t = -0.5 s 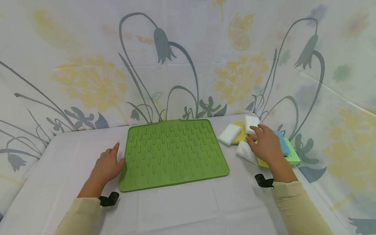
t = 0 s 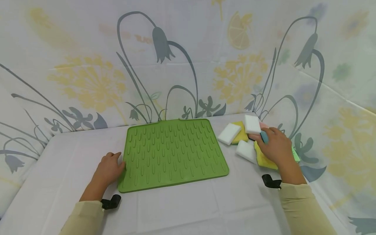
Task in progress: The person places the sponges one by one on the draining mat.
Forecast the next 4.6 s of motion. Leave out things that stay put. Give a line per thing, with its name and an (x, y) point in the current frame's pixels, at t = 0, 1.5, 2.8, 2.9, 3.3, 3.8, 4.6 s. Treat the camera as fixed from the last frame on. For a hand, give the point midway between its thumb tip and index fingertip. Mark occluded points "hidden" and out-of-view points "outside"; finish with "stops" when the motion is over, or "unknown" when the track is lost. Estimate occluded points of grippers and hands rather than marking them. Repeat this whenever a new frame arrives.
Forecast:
blue sponge: (270, 140) (267, 134) (228, 126) (224, 126) (211, 126) (198, 129) (178, 129)
right hand: (261, 134) (265, 133) (228, 126) (225, 126) (212, 127) (198, 130) (180, 130)

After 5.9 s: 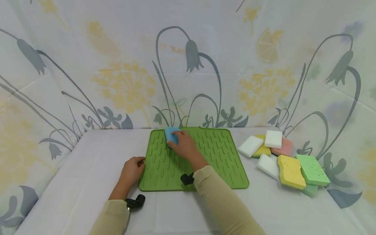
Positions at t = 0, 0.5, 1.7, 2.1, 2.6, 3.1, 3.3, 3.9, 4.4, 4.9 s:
blue sponge: (172, 136) (167, 136) (158, 139) stops
right hand: (172, 136) (166, 136) (158, 142) (157, 142) (160, 139) (174, 137) (182, 136) (208, 135) (225, 136) (239, 135)

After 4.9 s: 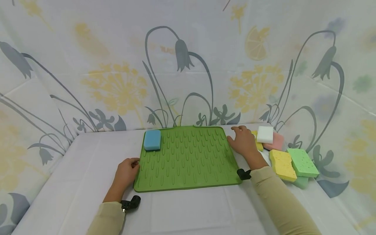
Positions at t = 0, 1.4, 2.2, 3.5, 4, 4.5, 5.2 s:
white rectangular sponge: (265, 134) (265, 133) (265, 133) (250, 131) (238, 132) (225, 136) (206, 141)
right hand: (232, 132) (255, 133) (260, 135) (246, 133) (235, 136) (222, 140) (204, 146)

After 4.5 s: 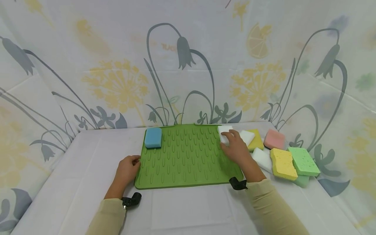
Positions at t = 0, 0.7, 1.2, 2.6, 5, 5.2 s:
white rectangular sponge: (226, 134) (207, 139) (196, 143) (170, 151) (149, 164) (150, 164)
right hand: (223, 138) (205, 144) (194, 149) (168, 157) (149, 169) (149, 169)

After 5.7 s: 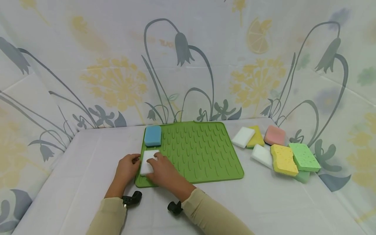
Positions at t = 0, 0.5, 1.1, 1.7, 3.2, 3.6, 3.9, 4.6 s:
right hand: (150, 167) (160, 159) (178, 149) (195, 143) (231, 138) stops

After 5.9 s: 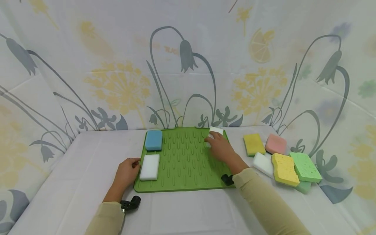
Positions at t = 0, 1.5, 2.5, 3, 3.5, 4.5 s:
white rectangular sponge: (214, 136) (182, 136) (173, 139) stops
right hand: (210, 143) (180, 143) (171, 144) (169, 144) (168, 145) (172, 145)

